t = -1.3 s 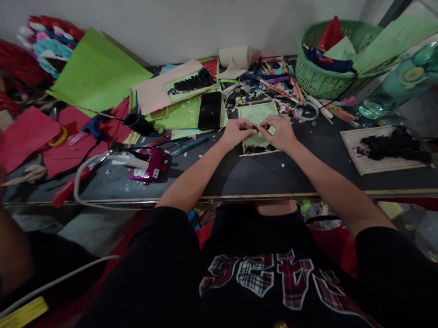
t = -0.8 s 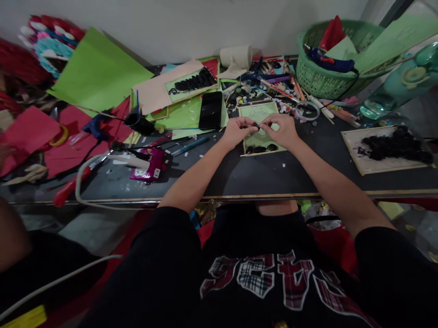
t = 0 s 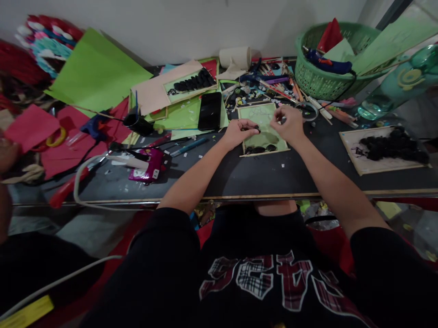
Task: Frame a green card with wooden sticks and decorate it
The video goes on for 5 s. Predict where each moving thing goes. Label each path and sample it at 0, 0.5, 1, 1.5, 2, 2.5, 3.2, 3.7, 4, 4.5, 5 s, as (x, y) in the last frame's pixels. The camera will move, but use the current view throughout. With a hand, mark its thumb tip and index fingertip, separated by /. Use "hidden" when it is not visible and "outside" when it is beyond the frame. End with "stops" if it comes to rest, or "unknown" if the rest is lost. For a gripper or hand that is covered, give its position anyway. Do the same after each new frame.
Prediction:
small black paper coil: (257, 128) (278, 144) (278, 147) (278, 146) hidden hidden (281, 145) stops
curled white paper strip: (308, 111) hidden hidden hidden hidden hidden hidden hidden (298, 108) (283, 108) (286, 106)
left hand: (259, 132)/(257, 128) (277, 151)/(281, 148) (275, 150)/(280, 149) (276, 147)/(276, 148) (278, 148)/(275, 146) (297, 163)/(303, 142) (270, 128)/(270, 103) (278, 159)/(283, 134) (275, 157)/(281, 135) (268, 127)/(273, 126) unknown
right hand: (272, 119)/(272, 121) (288, 110)/(286, 108) (285, 113)/(283, 109) (285, 114)/(281, 109) (289, 113)/(285, 108) (293, 108)/(289, 106) (295, 106)/(291, 103) (298, 106)/(296, 103) (295, 113)/(296, 112) (281, 115)/(279, 113) (282, 114)/(279, 112)

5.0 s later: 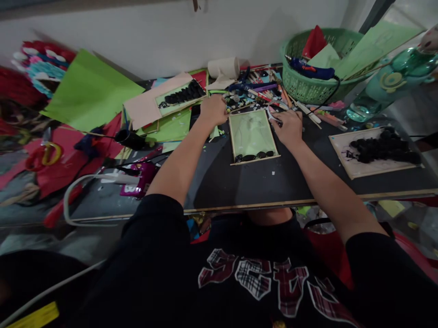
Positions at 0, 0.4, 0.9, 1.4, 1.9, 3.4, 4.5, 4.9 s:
right hand: (271, 120)/(269, 118) (269, 122)/(267, 120) (264, 123)/(264, 125) (264, 124)/(263, 126) (264, 123)/(263, 124) (245, 130)/(248, 131) (245, 131)/(248, 130) (245, 131)/(248, 123)

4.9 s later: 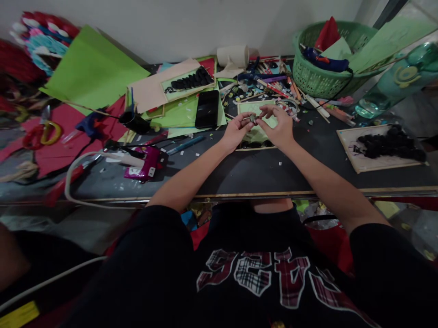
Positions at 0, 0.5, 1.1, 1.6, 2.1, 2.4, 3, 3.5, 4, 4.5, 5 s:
left hand: (255, 123)/(254, 116) (256, 126)/(256, 119) (254, 124)/(252, 117) (256, 123)/(256, 123) (255, 136)/(260, 129) (254, 141)/(255, 136) (258, 128)/(252, 127) (258, 126)/(254, 117) (255, 127)/(257, 115) (258, 133)/(259, 115) (256, 132)/(258, 122)
right hand: (254, 119)/(257, 113) (256, 122)/(259, 112) (252, 127)/(257, 115) (260, 118)/(261, 114) (290, 100)/(294, 93) (280, 104)/(288, 90) (255, 124)/(251, 121) (258, 124)/(251, 117) (258, 123)/(252, 115) (257, 127)/(258, 121) (257, 129)/(255, 122)

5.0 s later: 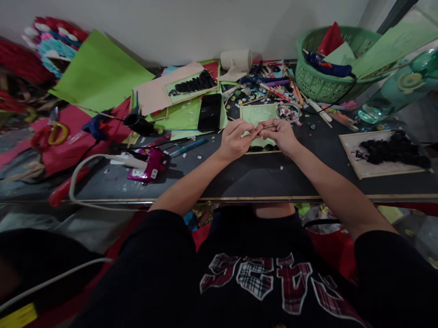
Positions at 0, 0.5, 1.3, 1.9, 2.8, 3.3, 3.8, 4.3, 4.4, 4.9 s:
left hand: (258, 135)/(260, 126) (260, 136)/(260, 122) (257, 139)/(253, 125) (256, 138)/(252, 129) (257, 141)/(250, 133) (258, 135)/(256, 124) (258, 135)/(253, 129) (257, 131)/(254, 128) (256, 131)/(253, 128) (255, 132)/(254, 131)
right hand: (258, 133)/(258, 126) (256, 133)/(258, 128) (257, 134)/(255, 128) (256, 133)/(254, 128) (257, 134)/(252, 130) (259, 128)/(252, 128) (257, 128)/(251, 129) (257, 128)/(252, 129) (255, 131)/(252, 130) (253, 135)/(252, 133)

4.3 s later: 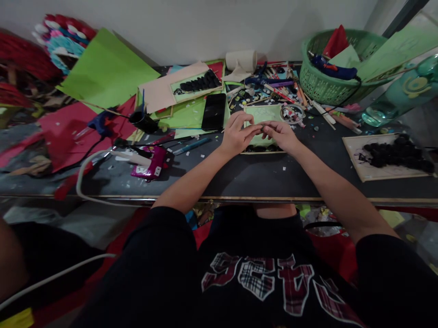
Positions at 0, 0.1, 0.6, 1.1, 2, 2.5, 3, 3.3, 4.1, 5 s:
loose gray-green paper coil: (263, 128) (263, 129) (261, 131) (261, 133) (263, 131) (263, 131) (261, 134) (261, 132) (264, 131) (283, 113)
left hand: (260, 132)/(257, 128) (260, 131)/(257, 129) (259, 133)/(258, 132) (261, 133)/(260, 130) (259, 131)/(257, 125) (259, 135)/(258, 131) (261, 137)/(258, 135) (262, 137)/(259, 134) (259, 133)/(258, 129) (250, 128)/(249, 122)
right hand: (261, 128)/(255, 130) (259, 131)/(256, 131) (257, 136)/(255, 133) (257, 136)/(255, 135) (261, 135)/(257, 131) (262, 138)/(259, 132) (259, 140)/(258, 134) (260, 137)/(256, 134) (260, 134)/(257, 132) (284, 112)/(273, 113)

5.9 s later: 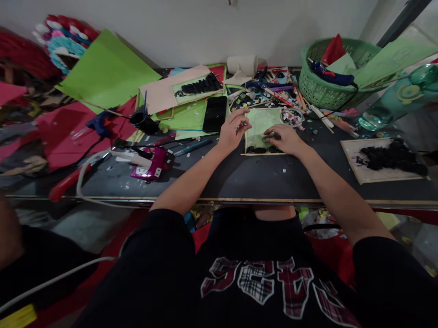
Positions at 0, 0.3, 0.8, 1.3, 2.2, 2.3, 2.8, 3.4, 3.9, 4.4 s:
curled white paper strip: (292, 117) (292, 117) (292, 117) (292, 114) (281, 100) (280, 100) (279, 100) (273, 112) (264, 121) (267, 120)
left hand: (250, 124)/(248, 125) (251, 126)/(244, 127) (252, 127)/(244, 130) (245, 120)/(236, 126) (245, 123)/(236, 129) (245, 121)/(238, 126) (245, 120)/(244, 115) (265, 134)/(267, 122) (261, 128)/(260, 121) (266, 134)/(263, 134)
right hand: (265, 140)/(263, 137) (269, 135)/(266, 132) (287, 124)/(286, 119) (291, 121)/(290, 122) (281, 115)/(280, 112) (281, 116)/(279, 114) (276, 124)/(274, 123) (266, 133)/(261, 124) (267, 125)/(264, 126) (267, 132)/(262, 133)

